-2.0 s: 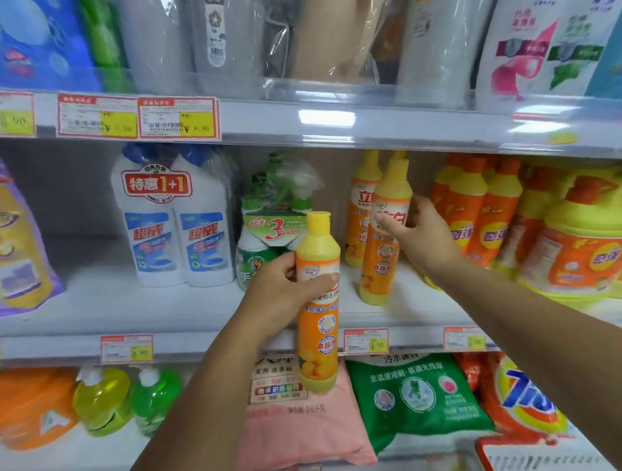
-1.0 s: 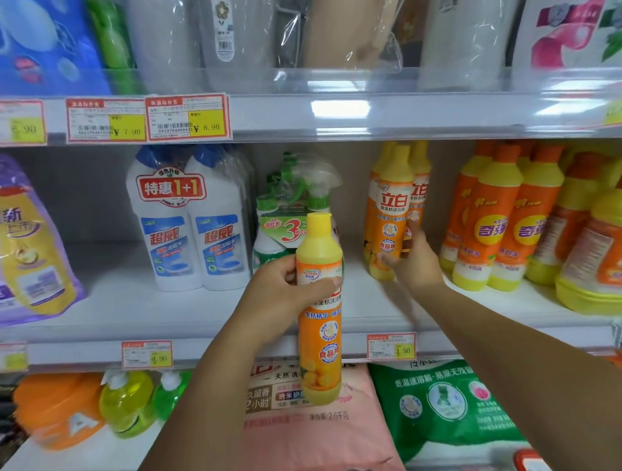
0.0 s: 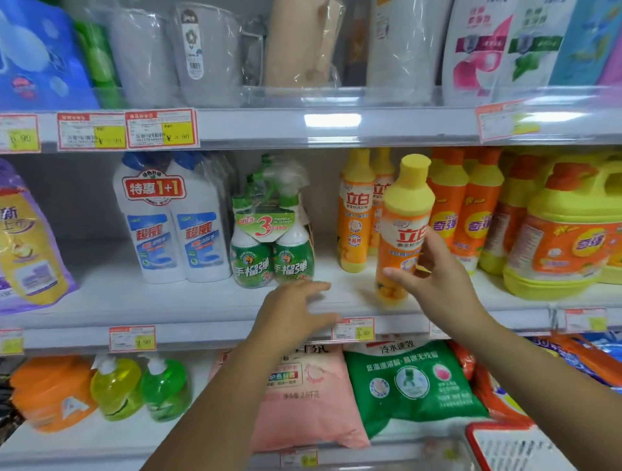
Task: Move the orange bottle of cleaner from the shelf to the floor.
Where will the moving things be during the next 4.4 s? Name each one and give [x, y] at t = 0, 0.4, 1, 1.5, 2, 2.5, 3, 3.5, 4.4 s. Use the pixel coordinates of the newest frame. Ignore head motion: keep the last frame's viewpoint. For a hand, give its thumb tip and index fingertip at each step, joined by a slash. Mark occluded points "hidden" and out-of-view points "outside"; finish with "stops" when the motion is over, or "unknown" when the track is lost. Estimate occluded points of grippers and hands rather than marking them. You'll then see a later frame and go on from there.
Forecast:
orange dish soap bottle with yellow cap: [403, 230] [399, 225] [390, 211] stops
orange dish soap bottle with yellow cap: hidden hidden hidden hidden outside outside [431, 374] [372, 225] [366, 222]
orange dish soap bottle with yellow cap: hidden hidden hidden hidden outside outside [341, 381] [300, 311] [297, 311]
left hand: [344, 317]/[331, 282] [339, 317]/[330, 295] [337, 319]/[329, 299] [332, 321]/[326, 293] outside outside [357, 373]/[348, 339] [315, 287]/[308, 279] [312, 286]/[305, 276]
right hand: [382, 273]/[398, 228] [381, 254]/[402, 224] [374, 254]/[395, 225] [381, 249]/[403, 228] outside outside [417, 369]/[427, 340] [360, 221]/[371, 200] [357, 260]/[377, 236]

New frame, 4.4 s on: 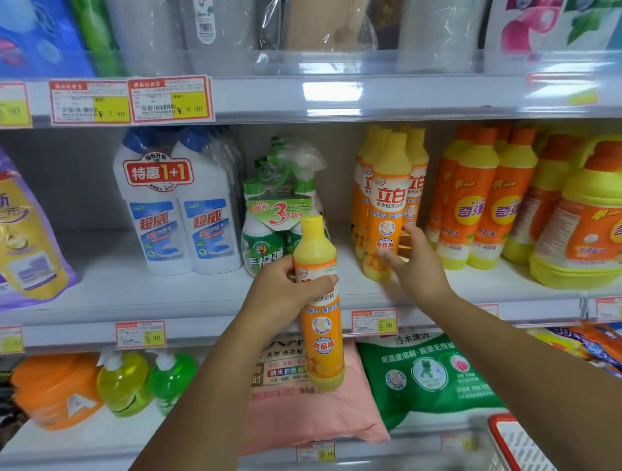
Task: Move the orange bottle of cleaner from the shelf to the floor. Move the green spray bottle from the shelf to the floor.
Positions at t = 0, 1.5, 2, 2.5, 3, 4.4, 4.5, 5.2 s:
orange dish soap bottle with yellow cap: [319, 304] [436, 217] [424, 208] [415, 202] [420, 191] stops
orange dish soap bottle with yellow cap: outside outside outside outside outside [469, 233] [457, 215] [416, 216]
left hand: [334, 277]/[326, 266] [367, 310]/[355, 286] [366, 312]/[355, 292] [364, 311]/[354, 291] [367, 415]/[366, 371] [409, 313]/[384, 256] [377, 308]/[357, 265] [369, 308]/[357, 281]
right hand: [377, 249]/[396, 223] [420, 254]/[434, 219] [404, 249]/[424, 213] [408, 250]/[422, 229] [453, 413]/[449, 369] [432, 271]/[460, 232] [424, 252]/[451, 210] [397, 243]/[424, 214]

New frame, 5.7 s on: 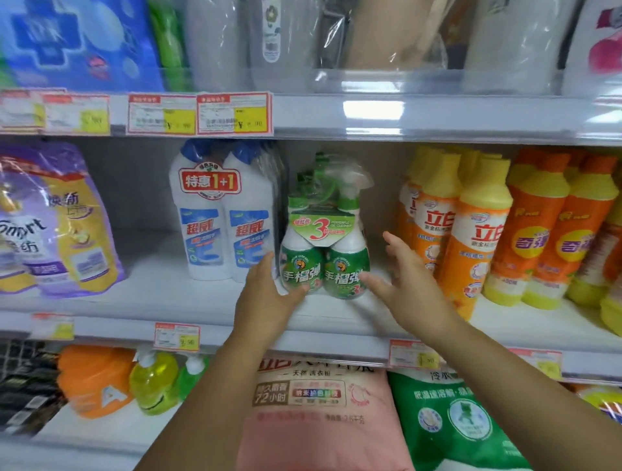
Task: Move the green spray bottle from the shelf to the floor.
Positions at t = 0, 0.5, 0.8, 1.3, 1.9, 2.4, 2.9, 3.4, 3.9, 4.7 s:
green spray bottle twin pack: [324, 238] [329, 240] [349, 262] outside outside outside outside outside outside hidden
left hand: [308, 284]/[271, 251] [312, 282]/[284, 245] [319, 337]/[312, 285] outside/[333, 446] outside/[302, 466] outside outside outside outside [294, 330]/[285, 300]
right hand: [358, 275]/[381, 231] [336, 279]/[356, 229] [366, 327]/[379, 253] outside/[515, 399] outside outside outside outside outside [336, 279]/[353, 248]

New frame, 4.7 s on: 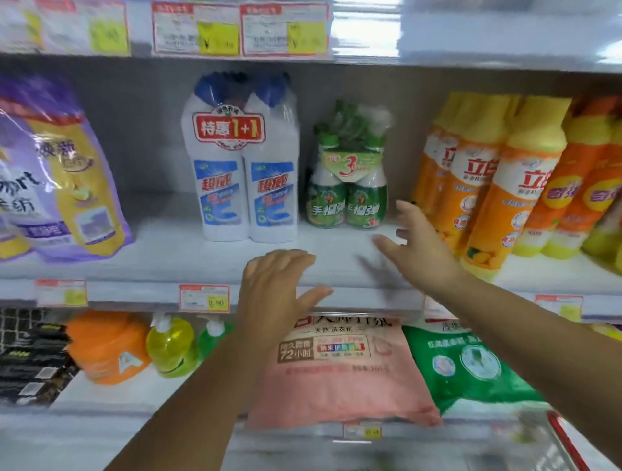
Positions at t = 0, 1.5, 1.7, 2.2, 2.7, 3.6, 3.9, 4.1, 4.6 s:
green spray bottle twin pack: [347, 173] [471, 391] [480, 436] [493, 446] outside outside outside outside outside
left hand: [331, 286]/[314, 258] outside/[427, 403] outside/[456, 457] outside/[434, 402] outside/[454, 451] outside outside outside [352, 305]/[343, 261]
right hand: [372, 233]/[386, 201] outside outside/[618, 385] outside outside outside outside outside [439, 336]/[434, 325]

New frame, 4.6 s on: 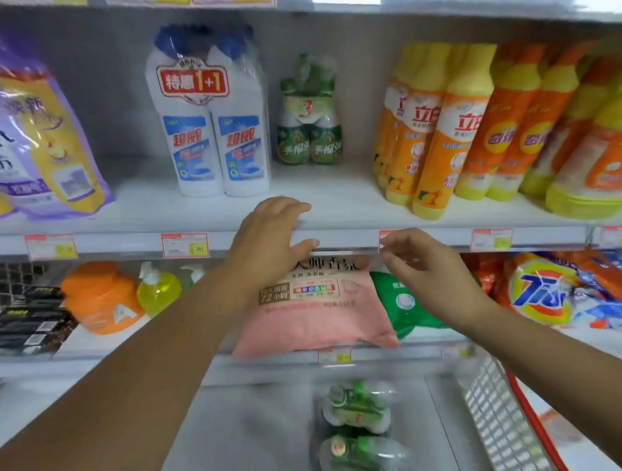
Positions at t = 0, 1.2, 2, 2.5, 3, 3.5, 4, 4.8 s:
green spray bottle twin pack: [309, 117] [313, 137] [396, 226] [457, 335] [464, 366] [466, 373] [466, 347] [348, 148]
left hand: [315, 239]/[307, 204] [307, 225]/[295, 214] [380, 331]/[351, 264] [416, 403]/[382, 306] [406, 444]/[383, 315] [409, 463]/[379, 325] [428, 408]/[390, 323] [342, 202]/[311, 167]
right hand: [384, 258]/[380, 249] [307, 161]/[350, 133] [439, 257]/[465, 143] [610, 286]/[539, 249] [621, 378]/[544, 276] [610, 371]/[526, 257] [592, 265]/[532, 219] [346, 200]/[370, 141]

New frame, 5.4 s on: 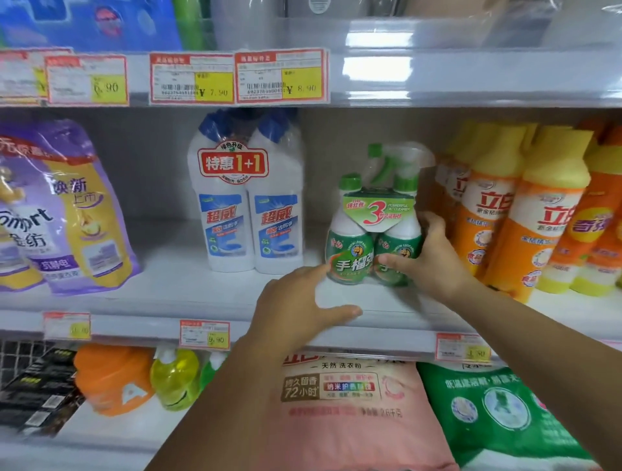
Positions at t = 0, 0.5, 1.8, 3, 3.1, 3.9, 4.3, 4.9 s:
green spray bottle twin pack: hidden hidden outside [412, 253] [383, 232] [367, 217] stops
green spray bottle twin pack: [375, 221] [365, 201] [361, 169] [361, 169] [361, 169] [361, 169] [361, 169] hidden
left hand: [361, 306]/[335, 259] [357, 314]/[336, 279] outside [379, 343]/[340, 256] [368, 314]/[322, 248] [354, 321]/[330, 274] [349, 329]/[334, 288] outside
right hand: [381, 258]/[412, 213] [371, 234]/[399, 203] outside [416, 332]/[433, 237] [398, 305]/[408, 223] [378, 256]/[408, 219] [404, 273]/[423, 234] outside

